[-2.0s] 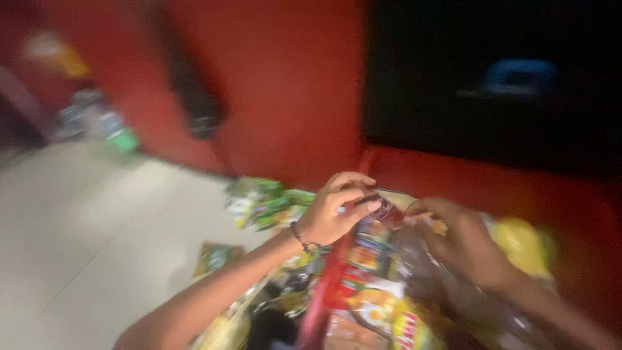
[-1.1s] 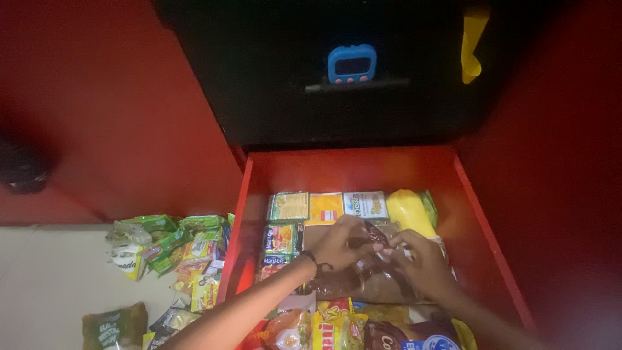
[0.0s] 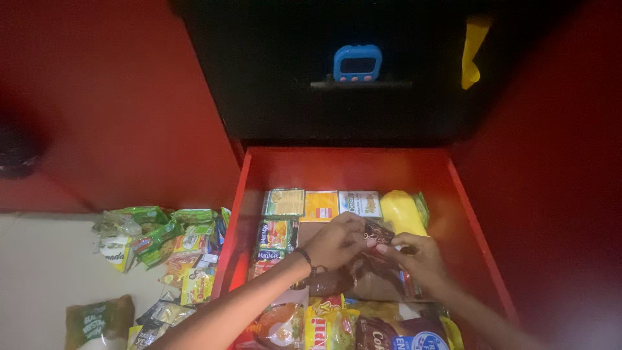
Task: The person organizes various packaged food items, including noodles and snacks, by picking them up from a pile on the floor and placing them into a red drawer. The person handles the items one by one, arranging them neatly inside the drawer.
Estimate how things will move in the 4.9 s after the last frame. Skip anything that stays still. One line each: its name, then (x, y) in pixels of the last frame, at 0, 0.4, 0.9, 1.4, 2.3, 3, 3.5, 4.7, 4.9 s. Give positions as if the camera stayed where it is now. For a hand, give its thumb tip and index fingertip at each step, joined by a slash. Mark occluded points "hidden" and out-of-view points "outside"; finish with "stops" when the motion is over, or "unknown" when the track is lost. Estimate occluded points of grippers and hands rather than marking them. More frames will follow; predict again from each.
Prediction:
small dark red-brown sachet: (377, 236) (378, 240) (375, 243) (371, 245) (377, 236) (374, 251) (374, 255) (424, 187) (424, 186)
left hand: (372, 246)/(362, 242) (363, 242)/(362, 234) (359, 250)/(353, 244) (348, 250)/(358, 242) (371, 241)/(356, 226) (353, 254)/(364, 239) (338, 227)/(343, 216) (303, 184)/(298, 184) (301, 185)/(298, 184)
right hand: (381, 252)/(386, 255) (381, 252)/(384, 258) (380, 259)/(383, 226) (377, 263)/(376, 245) (388, 243)/(389, 233) (377, 254)/(378, 237) (381, 256)/(379, 245) (430, 194)/(442, 192) (428, 196)/(438, 194)

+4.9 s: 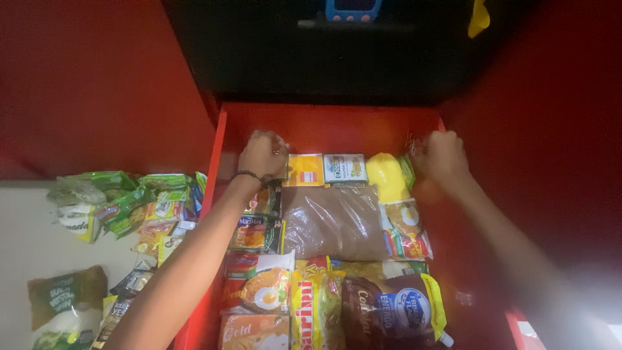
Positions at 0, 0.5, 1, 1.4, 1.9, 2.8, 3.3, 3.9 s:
small dark red-brown sachet: (413, 147) (381, 145) (378, 149) (373, 152) (372, 151) (372, 151) (380, 154) (380, 154)
left hand: (284, 146)/(281, 145) (287, 149)/(280, 148) (286, 153)/(281, 150) (289, 154)/(281, 154) (293, 167)/(283, 161) (289, 172)/(283, 166) (309, 197)/(306, 186) (68, 239)/(73, 220)
right hand: (416, 157)/(426, 156) (393, 156)/(388, 148) (397, 151)/(399, 152) (380, 154)/(378, 154) (382, 157)/(376, 154) (386, 160)/(379, 157) (389, 203)/(390, 186) (191, 198)/(177, 188)

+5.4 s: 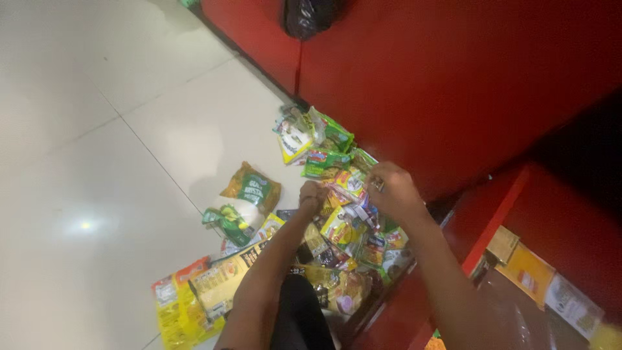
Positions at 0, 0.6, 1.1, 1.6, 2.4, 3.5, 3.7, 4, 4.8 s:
yellow Masako sachet strip: (345, 189) (349, 185) (577, 305) outside outside outside outside outside outside
left hand: (330, 190)/(320, 192) (321, 188)/(307, 185) outside outside outside outside/(603, 342) outside/(597, 348) outside outside
right hand: (369, 186)/(369, 179) (384, 221)/(383, 206) outside outside outside outside outside outside outside

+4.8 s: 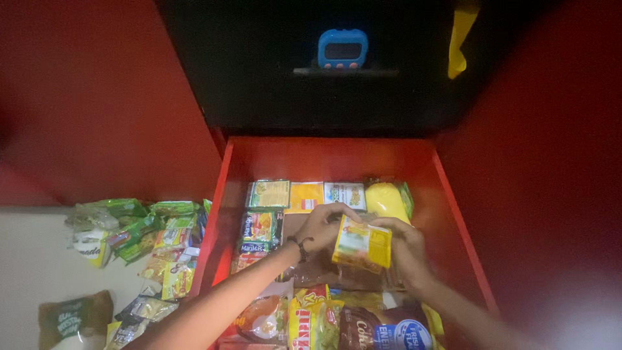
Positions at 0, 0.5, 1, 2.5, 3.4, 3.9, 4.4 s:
yellow Masako sachet strip: (363, 245) (364, 243) (354, 235) (357, 238) (353, 247) (352, 234) (356, 226)
left hand: (352, 223)/(359, 220) (358, 225)/(355, 225) (352, 213)/(344, 216) (356, 236)/(357, 207) (351, 229)/(349, 227) (353, 227)/(351, 220) (356, 227)/(354, 214)
right hand: (380, 235)/(372, 226) (382, 237)/(373, 221) (363, 241)/(364, 226) (365, 238)/(364, 223) (378, 243)/(366, 230) (364, 239)/(359, 230) (368, 235)/(363, 225)

